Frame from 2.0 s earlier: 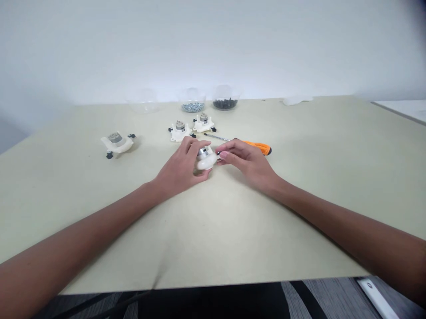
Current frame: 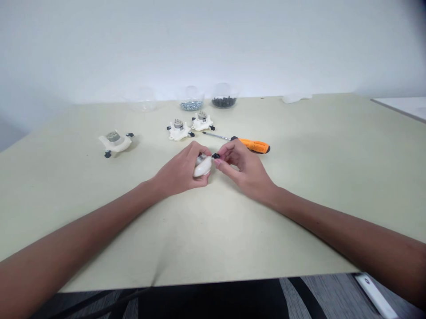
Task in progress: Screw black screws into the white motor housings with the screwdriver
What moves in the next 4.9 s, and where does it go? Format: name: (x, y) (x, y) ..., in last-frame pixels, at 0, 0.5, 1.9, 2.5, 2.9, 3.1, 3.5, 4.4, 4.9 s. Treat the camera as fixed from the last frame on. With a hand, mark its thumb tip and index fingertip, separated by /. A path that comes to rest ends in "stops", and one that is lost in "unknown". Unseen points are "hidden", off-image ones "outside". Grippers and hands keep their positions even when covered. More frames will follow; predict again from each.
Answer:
white motor housing with black screws: (202, 166) (203, 164) (215, 148) (219, 147) (220, 153) (220, 154) (218, 154) (211, 152) (209, 151)
left hand: (205, 173)/(208, 157) (206, 174)/(209, 157) (207, 159)/(203, 156) (203, 160)/(201, 159) (202, 163)/(202, 160) (201, 164)/(201, 161) (201, 163)/(201, 159) (199, 157)/(204, 148) (204, 154)/(204, 152)
right hand: (216, 161)/(220, 157) (224, 150)/(222, 157) (232, 141)/(231, 146) (235, 140)/(235, 143) (232, 149)/(225, 142) (231, 153)/(223, 144) (222, 158)/(222, 143) (222, 159)/(219, 150) (225, 156)/(219, 149)

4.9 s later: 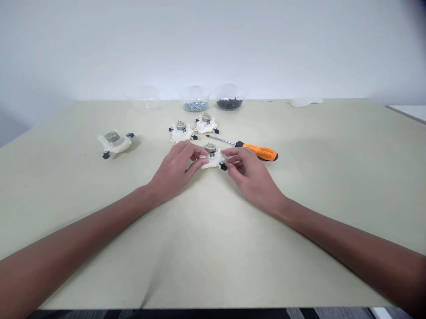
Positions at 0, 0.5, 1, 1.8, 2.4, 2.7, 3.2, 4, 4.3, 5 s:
white motor housing with black screws: (212, 157) (207, 160) (207, 161) (206, 164) stops
left hand: (206, 160)/(206, 157) (209, 163)/(202, 160) (210, 173)/(213, 149) (212, 175)/(212, 151) (211, 175)/(213, 152) (212, 175)/(212, 152) (212, 174)/(212, 152) (212, 176)/(213, 153) (211, 177)/(213, 153) (213, 179)/(212, 150)
right hand: (229, 163)/(223, 154) (224, 165)/(221, 162) (227, 163)/(224, 160) (233, 163)/(229, 158) (233, 165)/(229, 158) (240, 152)/(235, 153) (246, 152)/(238, 148) (246, 158)/(238, 150) (245, 157)/(237, 150) (235, 156)/(230, 149)

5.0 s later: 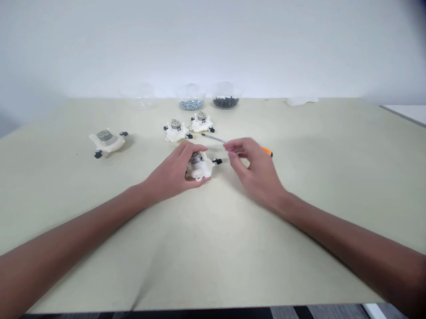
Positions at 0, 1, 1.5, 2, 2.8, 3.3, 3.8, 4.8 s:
orange and black screwdriver: (266, 152) (314, 39) (237, 94) (234, 94) (238, 93) (221, 99) (237, 101) (258, 104)
left hand: (208, 178)/(207, 149) (202, 179)/(212, 163) (202, 177)/(210, 166) (202, 175)/(210, 165) (201, 175)/(210, 164) (201, 175)/(209, 164) (202, 175)/(210, 164) (201, 175)/(211, 162)
right hand: (230, 155)/(225, 148) outside (236, 25)/(247, 61) (239, 38)/(247, 69) (243, 31)/(232, 63) (227, 46)/(225, 76) unknown

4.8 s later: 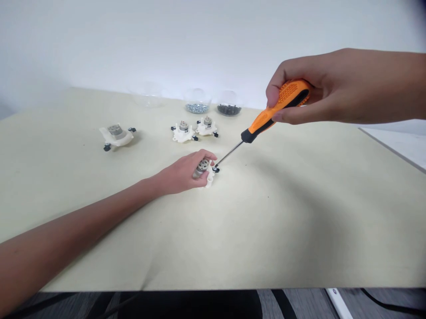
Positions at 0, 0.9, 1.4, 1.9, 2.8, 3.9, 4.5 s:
orange and black screwdriver: (264, 120) (262, 122) (265, 122) (265, 122) (264, 122) (247, 121) (244, 119)
right hand: (273, 117)/(271, 106) (272, 119)/(268, 108) (276, 119)/(274, 108) (274, 118)/(273, 106) (272, 118)/(270, 107) (250, 127)/(248, 106) (245, 124)/(241, 104)

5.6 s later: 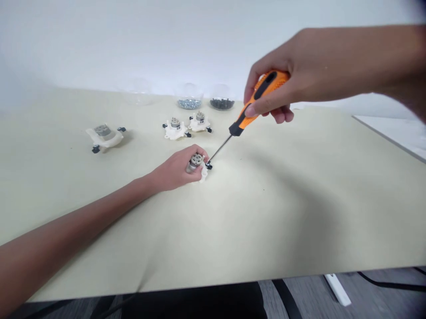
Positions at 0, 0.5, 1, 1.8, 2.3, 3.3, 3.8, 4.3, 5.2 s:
white motor housing with black screws: (198, 165) (196, 159) (196, 155) (203, 160) (203, 161) (199, 167) (200, 168) stops
orange and black screwdriver: (248, 114) (257, 151) (257, 156) (257, 156) (257, 156) (294, 88) (247, 106) (240, 104) (256, 116)
left hand: (199, 171)/(207, 161) (199, 157)/(202, 152) (202, 151)/(202, 142) (204, 158)/(205, 151) (205, 157)/(204, 152) (205, 163)/(204, 160) (206, 166)/(206, 162) stops
right hand: (251, 112)/(255, 101) (261, 153)/(261, 147) (219, 151)/(220, 144) (220, 155)/(219, 155) (220, 155)/(220, 155) (330, 11)/(338, 19) (258, 36)/(258, 72) (248, 38)/(244, 73) (262, 121)/(259, 102)

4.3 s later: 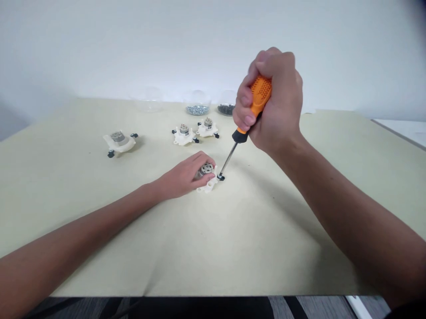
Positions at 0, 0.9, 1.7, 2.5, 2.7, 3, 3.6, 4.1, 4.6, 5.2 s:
white motor housing with black screws: (208, 175) (210, 175) (210, 176) (208, 175) (207, 174) (204, 167) (200, 164) (204, 170) (208, 171) (212, 168)
orange and black screwdriver: (249, 117) (265, 129) (257, 128) (262, 127) (270, 136) (284, 149) (253, 162) stops
left hand: (215, 174)/(215, 170) (217, 174)/(216, 168) (216, 174)/(216, 168) (215, 173)/(214, 167) (214, 172)/(210, 166) (211, 160)/(207, 161) (198, 148)/(201, 159) (202, 152)/(206, 164) (198, 152)/(208, 163) (207, 155)/(211, 164)
right hand: (257, 54)/(252, 85) (271, 130)/(268, 113) (258, 128)/(262, 116) (262, 134)/(259, 122) (280, 137)/(273, 119) (292, 152)/(289, 141) (239, 156)/(238, 148) (219, 173)/(217, 169) (223, 169)/(221, 166) (227, 165)/(225, 166)

